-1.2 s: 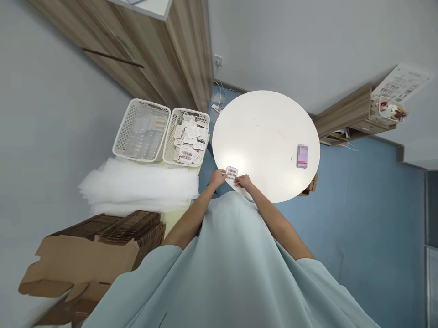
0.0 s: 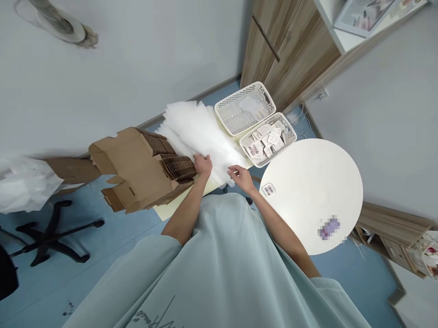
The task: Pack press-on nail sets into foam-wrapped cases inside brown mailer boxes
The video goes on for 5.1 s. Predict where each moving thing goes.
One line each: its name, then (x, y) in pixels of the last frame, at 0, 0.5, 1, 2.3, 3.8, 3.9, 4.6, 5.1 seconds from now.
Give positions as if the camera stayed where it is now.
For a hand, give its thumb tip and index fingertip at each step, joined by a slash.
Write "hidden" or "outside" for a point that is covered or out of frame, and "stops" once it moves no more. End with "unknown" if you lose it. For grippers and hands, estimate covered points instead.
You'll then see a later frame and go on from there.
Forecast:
clear plastic case of press-on nails: (269, 190) (269, 190) (269, 190) (269, 190) (269, 190) (269, 190) (271, 192) (283, 202)
white foam wrap sheet: (214, 150) (235, 164) (297, 195) (305, 223) (294, 209) (294, 210) (289, 208) (289, 209)
left hand: (208, 155)/(202, 154) (231, 164)/(229, 156) (294, 207)/(294, 197) (299, 222)/(300, 215) (282, 205)/(280, 203) (285, 207)/(281, 203) (266, 195)/(275, 191) (275, 206)/(284, 199)
right hand: (228, 171)/(227, 170) (250, 169)/(249, 167) (298, 203)/(293, 201) (310, 229)/(301, 227) (305, 219)/(299, 219) (304, 219)/(298, 219) (299, 215)/(296, 217) (292, 223)/(294, 222)

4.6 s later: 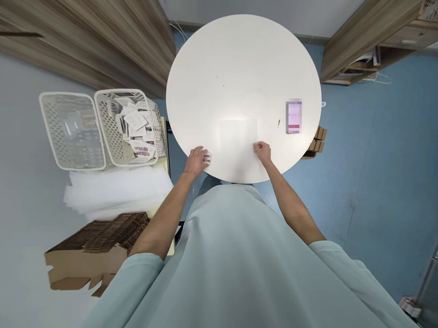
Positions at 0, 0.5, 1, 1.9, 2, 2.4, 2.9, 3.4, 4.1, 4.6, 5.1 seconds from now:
clear plastic case of press-on nails: (206, 158) (222, 155) (233, 156) (232, 157) (232, 157) (232, 157) (232, 157) hidden hidden hidden hidden
white foam wrap sheet: (239, 149) (241, 149) (241, 150) (232, 145) (233, 145) (232, 147) (233, 146) (232, 146) (230, 147) (227, 141) (227, 137)
left hand: (207, 165)/(210, 153) (222, 164)/(223, 149) (233, 164)/(237, 152) (227, 157)/(225, 156) (225, 157)/(225, 157) (224, 157)/(225, 158) (223, 157)/(224, 155) (235, 173)/(237, 157) (232, 167)/(235, 158) (226, 151)/(220, 146) (229, 147)/(231, 138)
right hand: (255, 144)/(254, 147) (255, 156)/(260, 152) (257, 162)/(258, 162) (226, 162)/(226, 165) (226, 163)/(225, 165) (239, 159)/(240, 158) (237, 158)/(239, 158) (237, 158)/(239, 159) (243, 164)/(237, 156) (236, 149)/(237, 148) (233, 148)/(226, 142)

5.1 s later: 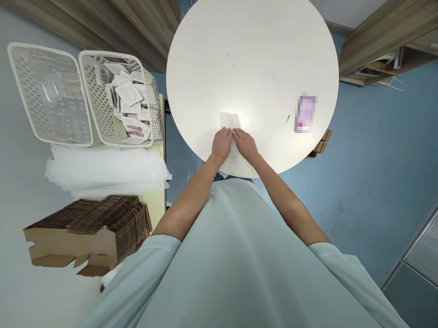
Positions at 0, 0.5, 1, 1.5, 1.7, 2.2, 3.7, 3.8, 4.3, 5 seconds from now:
white foam wrap sheet: (231, 127) (231, 147) (229, 142) (229, 140) (227, 140) (226, 148) (199, 145) stops
brown cardboard mailer box: (70, 248) (70, 248) (70, 248) (70, 248) (70, 248) (70, 248) (70, 248) (70, 248) (73, 253) (79, 251)
left hand: (232, 138)/(235, 129) (229, 160)/(233, 146) (229, 146)/(226, 146) (229, 143)/(223, 142) (228, 143)/(219, 137) (222, 149)/(215, 140) (153, 220)/(149, 216) (141, 228)/(137, 224) (113, 250)/(112, 245) (110, 248)/(115, 238)
right hand: (236, 140)/(229, 132) (234, 160)/(231, 148) (233, 144)/(235, 138) (233, 138)/(234, 134) (234, 139)/(230, 136) (228, 153)/(232, 154) (197, 174)/(200, 172) (187, 181)/(190, 177) (132, 234)/(134, 228) (127, 241)/(123, 232)

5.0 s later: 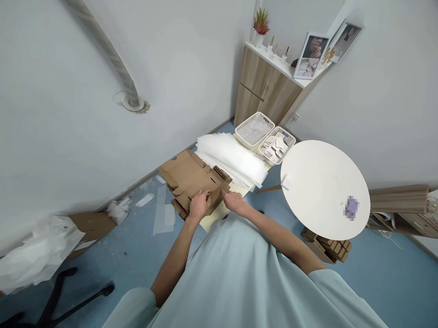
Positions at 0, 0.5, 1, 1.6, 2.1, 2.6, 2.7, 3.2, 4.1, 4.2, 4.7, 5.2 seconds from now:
brown cardboard mailer box: (193, 182) (197, 180) (299, 166) (323, 190) (316, 195) stops
left hand: (209, 195)/(211, 193) (196, 195)/(207, 180) (283, 187)/(306, 184) (312, 203)/(321, 205) (304, 206)/(310, 206) (301, 201)/(303, 201) (303, 200)/(303, 202) (300, 197)/(302, 191) (308, 198)/(304, 195) (311, 199)/(306, 194) (303, 196)/(299, 196) (304, 196)/(302, 195)
right hand: (226, 199)/(223, 192) (230, 188)/(226, 189) (328, 187)/(323, 190) (344, 208)/(336, 212) (330, 217)/(328, 218) (323, 199)/(324, 194) (320, 200)/(323, 194) (311, 211)/(320, 197) (310, 210)/(319, 196) (310, 210)/(319, 196) (308, 211)/(318, 196) (326, 211)/(332, 206)

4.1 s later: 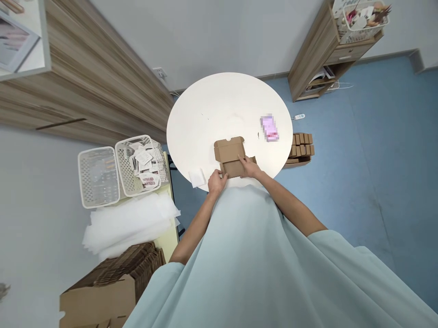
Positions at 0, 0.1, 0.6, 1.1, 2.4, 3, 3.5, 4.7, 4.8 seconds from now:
white foam wrap sheet: (197, 178) (197, 178) (197, 178) (197, 178) (197, 178) (196, 177) (199, 175) (231, 169) (231, 168)
left hand: (226, 174)/(222, 173) (228, 173)/(222, 171) (223, 175)/(222, 177) (223, 175)/(223, 174) (223, 175)/(223, 175) (199, 177)/(191, 178) (202, 178)/(195, 179) (231, 173)/(228, 171) (231, 173)/(228, 171)
right hand: (241, 178)/(237, 155) (241, 178)/(237, 155) (241, 180)/(237, 155) (251, 166)/(252, 154) (248, 167)/(249, 168) (250, 168)/(253, 174) (251, 171)/(254, 176) (238, 169)/(239, 167) (238, 169)/(239, 167)

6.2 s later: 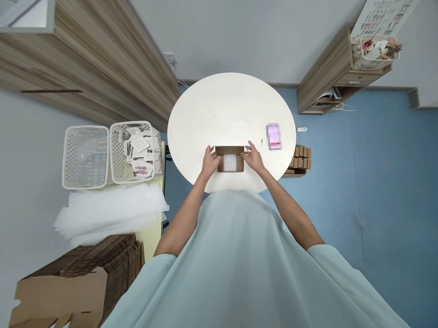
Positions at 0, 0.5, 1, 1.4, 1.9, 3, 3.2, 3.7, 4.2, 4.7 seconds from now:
brown cardboard mailer box: (230, 159) (231, 165) (231, 170) (232, 171) (232, 170) (234, 175) (234, 176) (234, 176) (237, 185) (253, 195)
left hand: (221, 156)/(210, 143) (221, 174)/(215, 161) (221, 183)/(222, 177) (221, 184)/(219, 175) (221, 181)/(219, 174) (222, 177)/(220, 172) (222, 177)/(221, 173) (222, 176)/(221, 174) (231, 193)/(227, 190) (245, 205)/(241, 199)
right hand: (242, 153)/(247, 140) (245, 174)/(246, 160) (247, 181)/(244, 176) (246, 183)/(245, 177) (247, 179)/(245, 174) (247, 175)/(246, 168) (247, 175)/(246, 169) (247, 175)/(245, 170) (250, 190)/(249, 185) (270, 200)/(267, 195)

